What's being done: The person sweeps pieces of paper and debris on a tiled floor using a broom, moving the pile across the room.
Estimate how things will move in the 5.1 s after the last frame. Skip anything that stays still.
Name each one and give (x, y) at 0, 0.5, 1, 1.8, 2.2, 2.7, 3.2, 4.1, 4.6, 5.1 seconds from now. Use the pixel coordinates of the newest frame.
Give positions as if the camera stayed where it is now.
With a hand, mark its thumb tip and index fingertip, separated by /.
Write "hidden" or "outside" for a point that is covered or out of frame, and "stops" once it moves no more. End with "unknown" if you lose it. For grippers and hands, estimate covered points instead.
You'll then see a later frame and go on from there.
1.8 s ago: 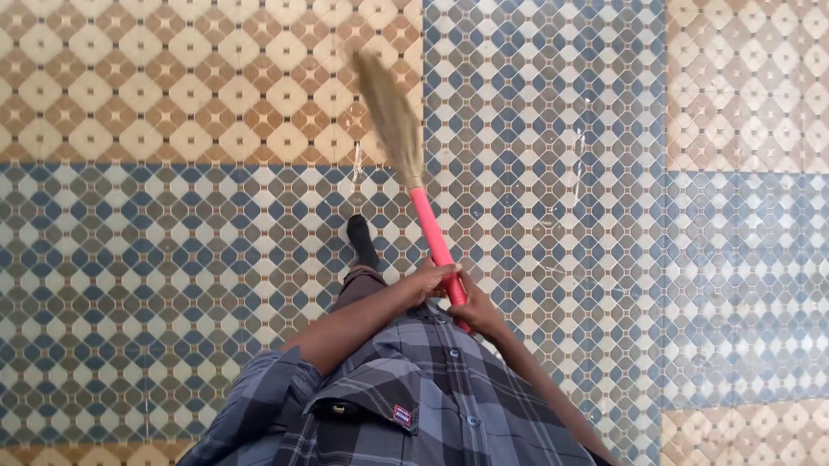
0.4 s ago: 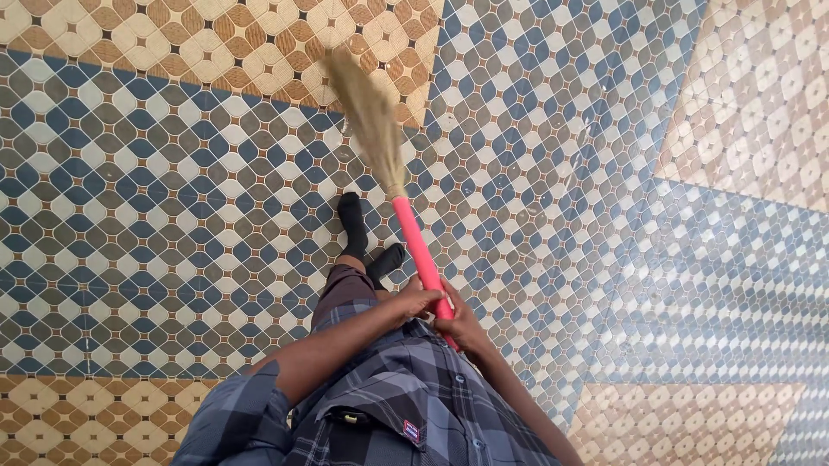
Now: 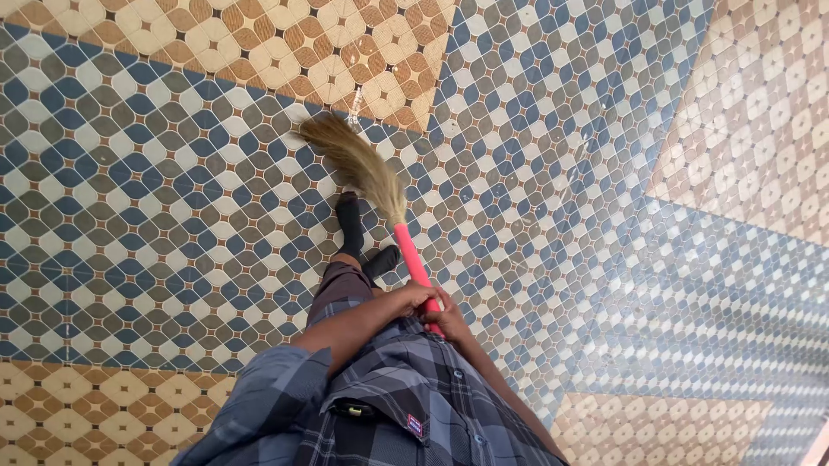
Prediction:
grass broom with pink handle: (398, 221) (422, 183) (418, 229) (479, 254) (531, 254) (567, 217) (478, 239) (514, 229) (494, 211) (443, 178)
left hand: (442, 291)/(441, 294) (452, 269)/(447, 258) (467, 282)/(464, 283) (532, 321)/(529, 322) (557, 325)/(548, 318) (572, 291)/(553, 260) (515, 288)/(487, 269) (538, 289)/(516, 270) (530, 273)/(512, 256) (494, 244)/(472, 232)
right hand: (424, 317)/(432, 283) (436, 302)/(444, 264) (464, 308)/(460, 278) (533, 348)/(526, 312) (551, 343)/(556, 319) (582, 326)/(587, 289) (525, 316)/(516, 285) (551, 322)/(546, 284) (519, 292)/(517, 262) (497, 274)/(491, 235)

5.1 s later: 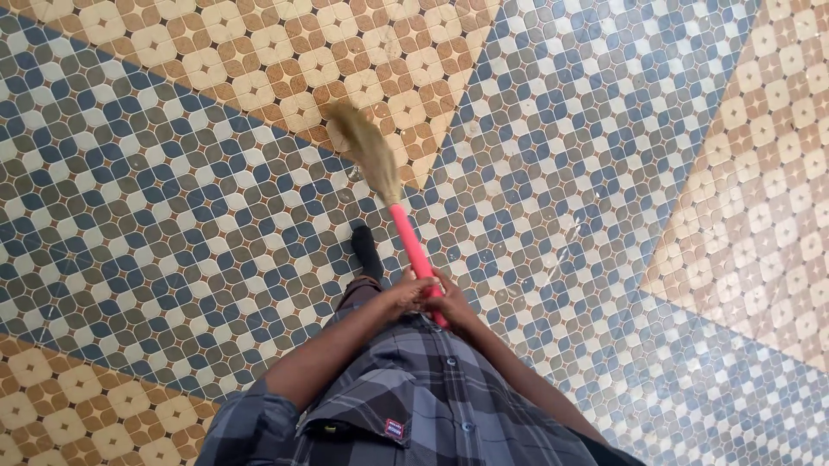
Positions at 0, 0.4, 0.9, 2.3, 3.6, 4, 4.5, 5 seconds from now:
grass broom with pink handle: (395, 207) (384, 203) (438, 173) (455, 94) (442, 66) (508, 46) (398, 24) (481, 12)
left hand: (435, 278)/(422, 267) (424, 265)/(421, 261) (457, 253)/(445, 229) (481, 167)/(461, 154) (474, 129)/(469, 128) (508, 125)/(496, 112) (440, 105)/(421, 100) (486, 97)/(476, 86)
right hand: (428, 304)/(433, 268) (412, 277)/(417, 256) (431, 263)/(445, 235) (478, 172)/(478, 150) (467, 134)/(468, 122) (491, 118)/(506, 105) (434, 79)/(436, 68) (468, 72)/(478, 64)

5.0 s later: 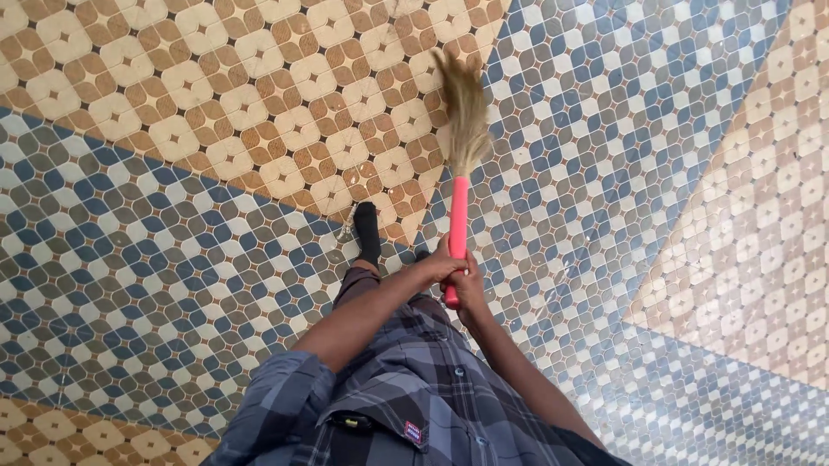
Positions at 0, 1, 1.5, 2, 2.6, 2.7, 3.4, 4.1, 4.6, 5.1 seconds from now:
grass broom with pink handle: (461, 179) (425, 162) (360, 151) (478, 89) (420, 54) (437, 58) outside outside outside outside
left hand: (467, 264)/(457, 236) (441, 246)/(431, 223) (407, 215)/(394, 204) (483, 177)/(472, 157) (456, 127)/(448, 126) (465, 126)/(456, 127) (466, 82)/(449, 59) (488, 85)/(480, 71) (444, 59)/(420, 43) (498, 61)/(481, 43)
right hand: (446, 277)/(458, 247) (416, 269)/(427, 234) (396, 229)/(397, 203) (465, 186)/(478, 164) (442, 137)/(440, 118) (454, 136)/(458, 118) (457, 84)/(465, 57) (467, 83)/(486, 69) (435, 52)/(444, 39) (485, 54)/(497, 48)

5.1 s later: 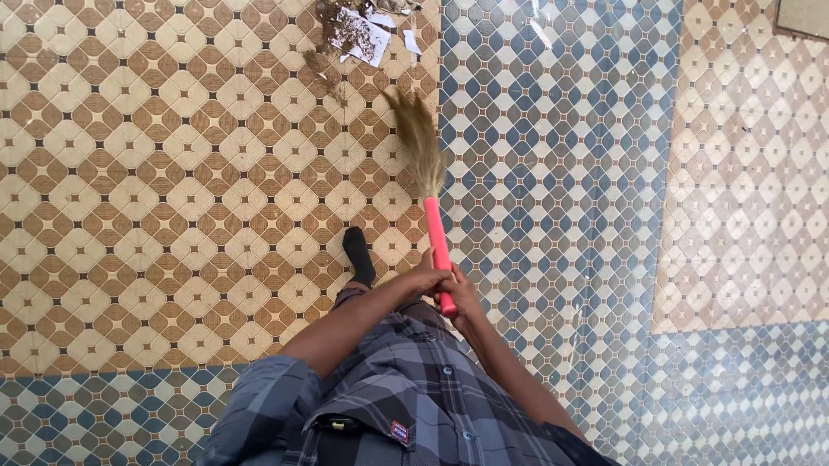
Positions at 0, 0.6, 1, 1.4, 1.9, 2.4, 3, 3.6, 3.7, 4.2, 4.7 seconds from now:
grass broom with pink handle: (430, 199) (414, 208) (370, 158) (299, 200) (363, 169) (392, 130) (382, 146) (376, 150) (358, 158) (368, 181) (410, 112)
left hand: (450, 277)/(431, 249) (453, 270)/(452, 270) (443, 236)/(426, 225) (372, 233)/(357, 236) (418, 213)/(418, 213) (446, 209)/(427, 192) (426, 201)/(413, 191) (423, 227)/(414, 211) (413, 231)/(402, 216) (414, 221)/(404, 214) (462, 181)/(456, 169)
right hand: (438, 285)/(445, 260) (443, 290)/(441, 274) (433, 281)/(433, 246) (367, 274)/(366, 244) (407, 235)/(407, 212) (439, 227)/(439, 191) (417, 219)/(425, 194) (421, 250)/(422, 209) (413, 254)/(410, 212) (405, 240)/(397, 218) (459, 203)/(453, 168)

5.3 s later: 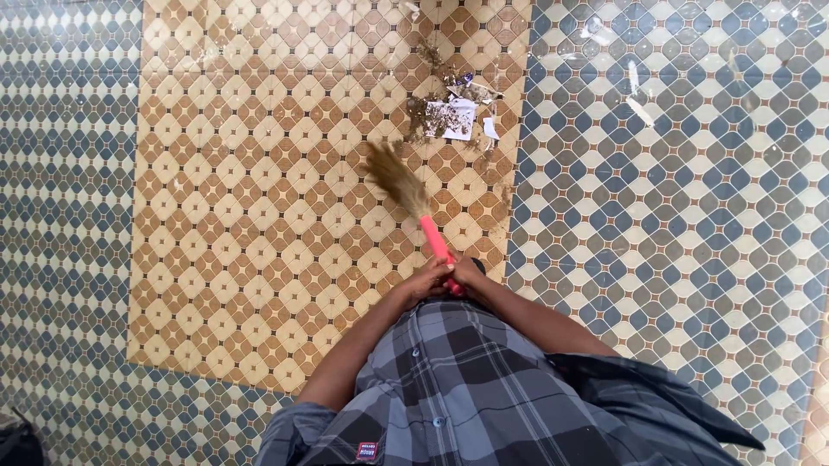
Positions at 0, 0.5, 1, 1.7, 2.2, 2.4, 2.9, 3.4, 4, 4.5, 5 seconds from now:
grass broom with pink handle: (424, 216) (408, 187) (457, 188) (485, 175) (427, 199) (448, 210) (489, 186) (484, 169) (377, 163) (394, 149) (432, 126)
pile of paper scraps and debris: (451, 113) (451, 113) (451, 113) (480, 81) (467, 88) (467, 88) (469, 84) (474, 90) (477, 81) (477, 81) (480, 71)
left hand: (452, 266)/(453, 260) (451, 241)/(444, 228) (476, 242)/(484, 237) (493, 256)/(501, 238) (469, 253)/(475, 244) (477, 253)/(484, 249) (504, 259)/(512, 248) (505, 256)/(512, 232) (429, 224)/(427, 207) (431, 195)/(434, 185) (459, 189)/(467, 178)
right hand: (445, 263)/(441, 251) (442, 257)/(440, 227) (464, 247)/(465, 230) (486, 269)/(506, 237) (458, 267)/(453, 242) (467, 270)/(470, 245) (495, 278)/(513, 247) (493, 270)/(513, 236) (427, 236)/(417, 204) (418, 208)/(423, 186) (445, 199)/(457, 173)

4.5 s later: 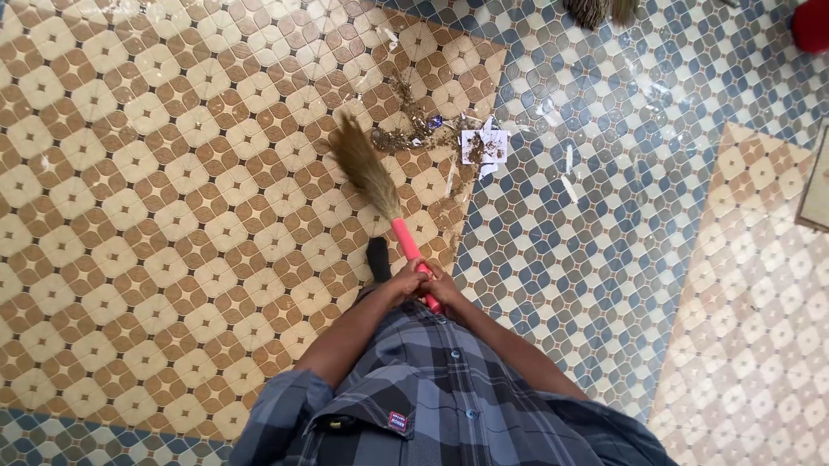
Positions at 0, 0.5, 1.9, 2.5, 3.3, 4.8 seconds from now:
grass broom with pink handle: (396, 219) (442, 207) (418, 219) (470, 209) (381, 189) (438, 76)
pile of paper scraps and debris: (457, 141) (472, 141) (470, 135) (487, 133) (478, 140) (478, 140)
left hand: (431, 275)/(431, 261) (463, 277)/(467, 263) (454, 278)/(458, 267) (484, 288)/(489, 277) (428, 255)/(432, 245) (469, 150)/(469, 151)
right hand: (419, 288)/(420, 260) (449, 286)/(458, 257) (440, 287)/(443, 262) (475, 300)/(490, 273) (436, 281)/(428, 243) (476, 175)/(476, 142)

